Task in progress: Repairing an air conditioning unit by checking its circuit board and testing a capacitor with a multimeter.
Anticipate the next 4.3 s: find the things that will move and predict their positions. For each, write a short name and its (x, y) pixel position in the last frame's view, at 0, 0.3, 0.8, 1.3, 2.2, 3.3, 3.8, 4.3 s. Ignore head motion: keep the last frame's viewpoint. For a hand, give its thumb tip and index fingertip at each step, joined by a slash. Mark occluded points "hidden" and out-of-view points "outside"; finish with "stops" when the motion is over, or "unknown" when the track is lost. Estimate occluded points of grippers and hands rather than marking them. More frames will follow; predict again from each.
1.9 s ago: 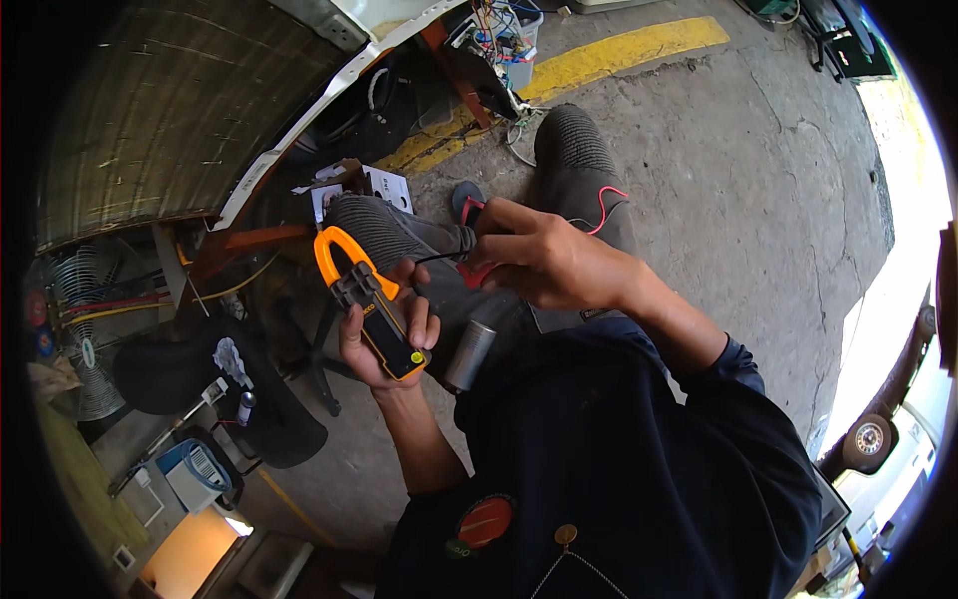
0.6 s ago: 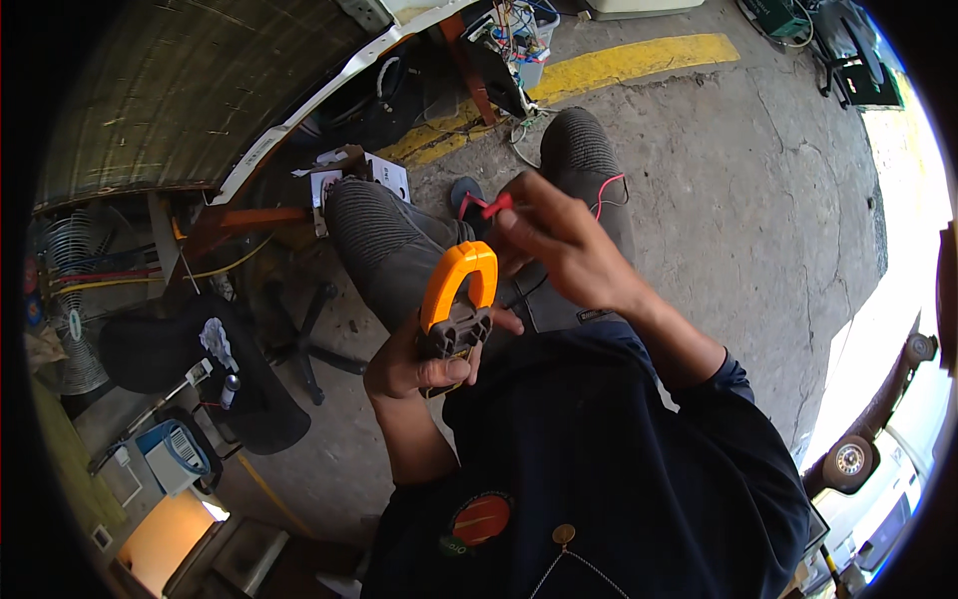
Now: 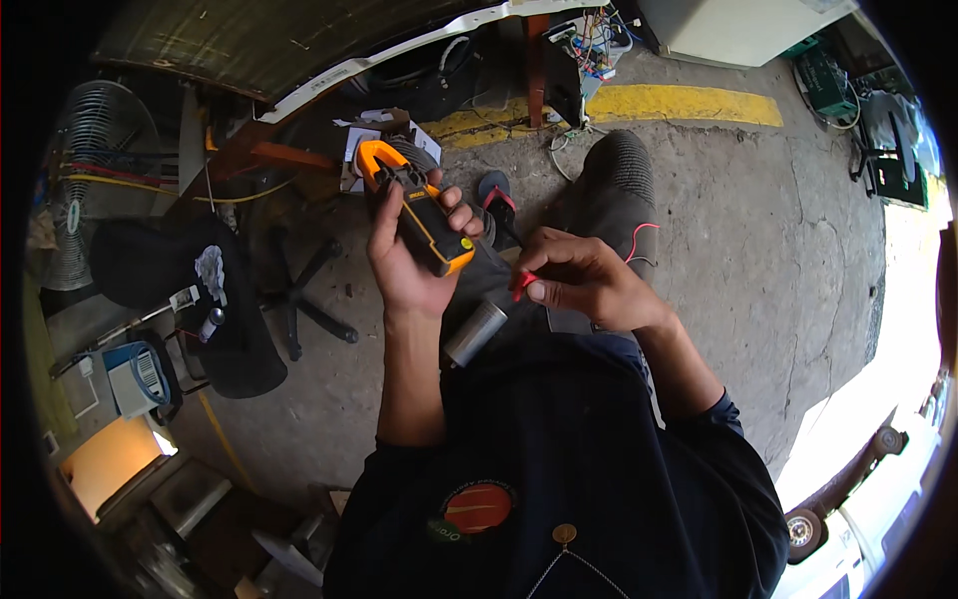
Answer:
orange and black clamp multimeter: (415, 207) (451, 197) (452, 183) (465, 184) (459, 186) (480, 182) (498, 211) (503, 212)
red test lead with probe: (638, 232) (636, 232) (633, 233) (634, 231) (638, 230) (586, 188) (595, 216) (598, 228)
black test lead with probe: (641, 261) (556, 196) (533, 231) (536, 234) (535, 184) (640, 220) (630, 262) (632, 268)
left hand: (390, 188)/(441, 175) (443, 169)/(459, 177) (478, 181)/(470, 172) (480, 179)/(482, 174) (489, 184)/(475, 180) (456, 170)/(475, 156) (483, 169)/(505, 189) (482, 179)/(518, 193)
right hand: (525, 288)/(518, 279) (529, 256)/(530, 238) (523, 286)/(533, 267) (519, 288)/(525, 266) (528, 255)/(531, 221) (631, 230)/(637, 209) (549, 274)/(551, 264) (542, 266)/(557, 253)

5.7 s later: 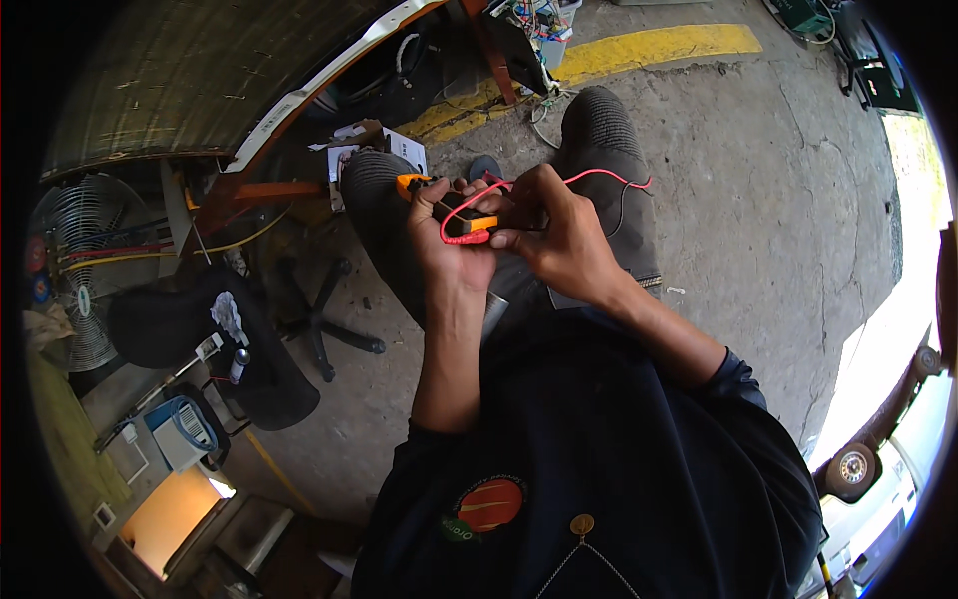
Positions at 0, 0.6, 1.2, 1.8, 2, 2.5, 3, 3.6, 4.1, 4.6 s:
orange and black clamp multimeter: (451, 210) (441, 203) (442, 192) (337, 221) (334, 237) (376, 224) (381, 224) (378, 224) (381, 222) (386, 216)
red test lead with probe: (591, 172) (588, 174) (593, 176) (526, 218) (535, 226) (607, 199) (595, 215) (579, 203) stops
black test lead with probe: (620, 217) (613, 202) (616, 198) (514, 252) (569, 213) (655, 225) (625, 216) (609, 230) stops
left hand: (443, 183)/(454, 189) (444, 170)/(452, 189) (456, 161)/(458, 184) (323, 230)/(348, 201) (369, 230)/(341, 226) (410, 217)/(370, 236) (412, 221)/(368, 236) (396, 202)/(381, 222) (403, 209)/(371, 217) (406, 198)/(387, 224)
right hand: (492, 246)/(519, 201) (508, 252)/(499, 229) (513, 247)/(513, 224) (635, 163)/(620, 168) (670, 151)/(662, 143) (813, 143)/(796, 127) (711, 82)/(697, 73) (618, 142)/(631, 130) stops

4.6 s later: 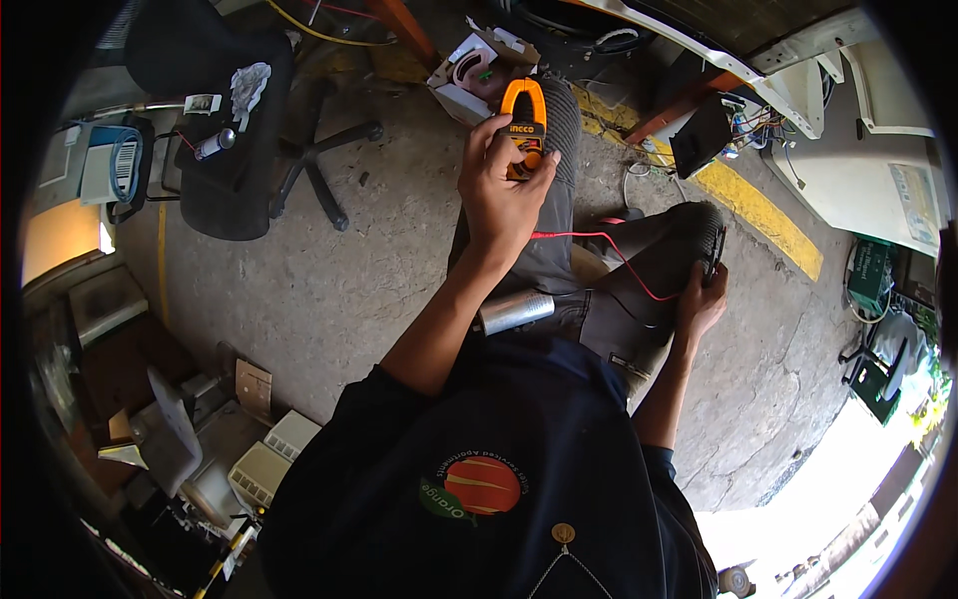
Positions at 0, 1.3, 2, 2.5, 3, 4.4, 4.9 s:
red test lead with probe: (632, 270) (635, 269) (665, 265) (691, 290) (688, 267) (702, 202) (655, 190)
black test lead with probe: (632, 314) (634, 311) (676, 301) (634, 271) (655, 251) (726, 260) (669, 264)
left hand: (553, 157)/(521, 161) (554, 162)/(526, 162) (657, 291)/(658, 271) (637, 238)/(663, 243) (659, 266)/(666, 277) (620, 212)/(626, 214) (569, 185)/(569, 183)
right hand: (700, 261)/(713, 262) (700, 261)/(713, 261) (723, 274)/(712, 259) (645, 304)/(633, 298) (639, 291)/(659, 235) (681, 268)/(659, 241) (649, 296)/(623, 304)

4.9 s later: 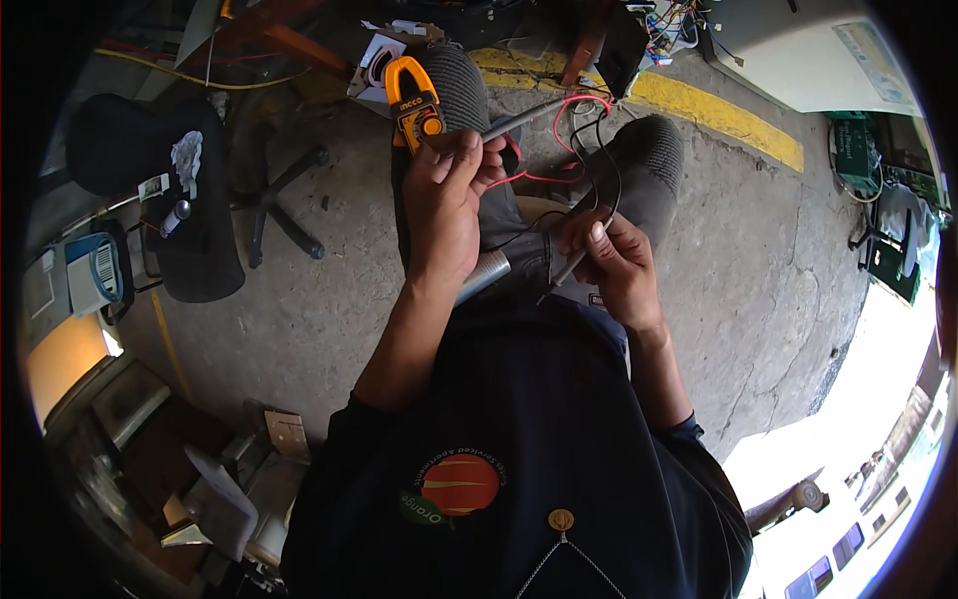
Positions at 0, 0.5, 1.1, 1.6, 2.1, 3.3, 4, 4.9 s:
red test lead with probe: (566, 108) (611, 113) (576, 120) (505, 108) (580, 160) (663, 199) (664, 188) (651, 160)
black test lead with probe: (611, 180) (671, 155) (633, 142) (670, 164) (686, 176) (719, 298) (716, 275) (712, 231)
silver cylindrical capacitor: (482, 276) (482, 276) (482, 276) (482, 276) (482, 276) (523, 201) (519, 194) (514, 217)
left hand: (472, 134)/(475, 133) (579, 221)/(570, 218) (476, 152)/(475, 141) (479, 148)/(480, 143) (472, 217)/(481, 214) (553, 226)/(538, 176) (563, 212)/(523, 167) (544, 226)/(495, 172)
right hand: (599, 220)/(577, 237) (656, 190)/(607, 150) (652, 185)/(618, 184) (680, 221)/(630, 243) (584, 215)/(574, 205) (596, 242)/(618, 232) (593, 224)/(615, 213) (582, 237)/(606, 220)

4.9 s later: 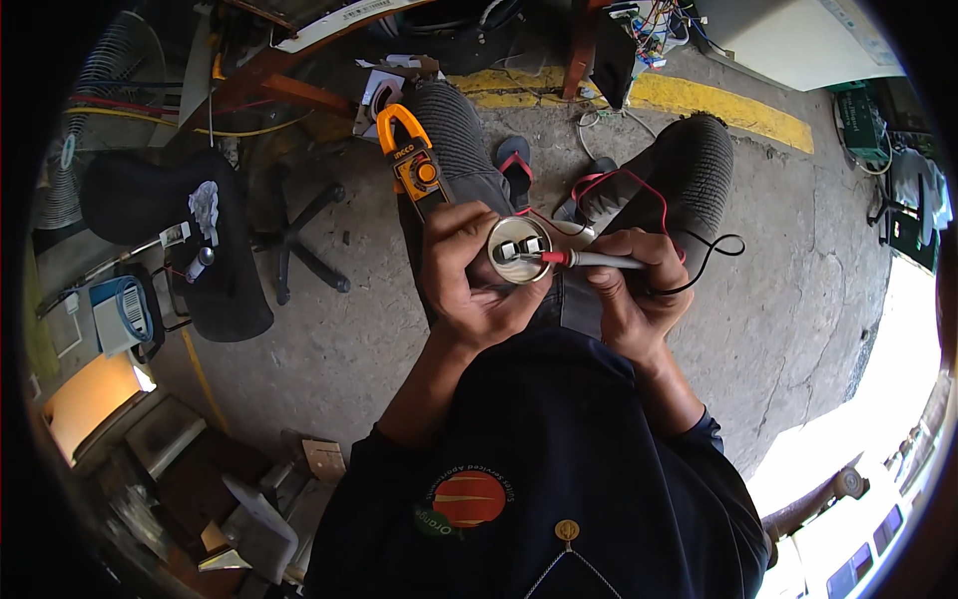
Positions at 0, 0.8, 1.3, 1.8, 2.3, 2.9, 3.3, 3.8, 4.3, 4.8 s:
red test lead with probe: (644, 181) (646, 166) (641, 161) (628, 150) (605, 153) (593, 151) (592, 150) (593, 149) (593, 150) (604, 153)
black test lead with probe: (713, 247) (711, 223) (702, 211) (695, 205) (706, 214) (702, 204) stops
silver cylindrical capacitor: (518, 252) (513, 273) (515, 278) (528, 297) (595, 299) (604, 291) (613, 287) (619, 280) (620, 277) (607, 260)
left hand: (546, 260)/(488, 219) (541, 263)/(499, 239) (547, 264)/(497, 238) (554, 287)/(507, 257) (582, 275)/(563, 278) (589, 274)/(568, 274) (597, 272)/(574, 273) (600, 271)/(578, 269) (603, 274)/(581, 265) (594, 266)/(569, 241)
right hand: (583, 268)/(605, 248) (584, 273)/(602, 254) (582, 275)/(598, 254) (591, 286)/(601, 262) (641, 295)/(649, 264) (646, 286)/(658, 252) (653, 282)/(664, 251) (658, 276)/(668, 246) (653, 275)/(666, 245) (647, 254)/(658, 235)

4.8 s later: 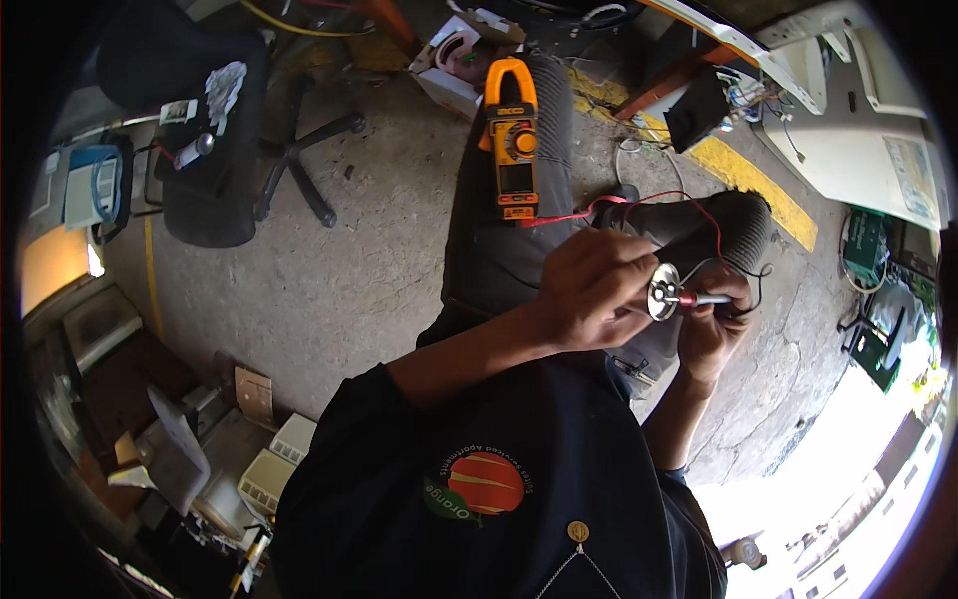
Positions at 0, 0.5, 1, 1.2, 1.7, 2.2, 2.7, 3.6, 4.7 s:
red test lead with probe: (692, 199) (684, 208) (679, 203) (678, 205) (685, 209) (694, 234) (688, 262) (684, 236) (679, 233)
black test lead with probe: (759, 277) (741, 263) (730, 247) (728, 247) (732, 254) (756, 278) (739, 274) (826, 227) (763, 214)
silver cylindrical capacitor: (660, 292) (607, 248) (587, 244) (586, 243) (575, 235) (553, 230) (559, 252) (574, 248) (578, 248)
left hand: (647, 293)/(651, 267) (634, 274)/(600, 208) (633, 264)/(595, 206) (633, 270)/(594, 210) (626, 260)/(587, 207) (597, 244)/(564, 204) (599, 269)/(569, 226) (614, 266)/(580, 221) (621, 271)/(582, 222)
right hand: (700, 301)/(706, 285) (656, 268)/(664, 262) (637, 267)/(647, 259) (637, 270)/(644, 262) (639, 270)/(643, 251) (836, 349)/(820, 355) (783, 167)/(802, 176) (811, 67)/(817, 72) (812, 67)/(818, 68)

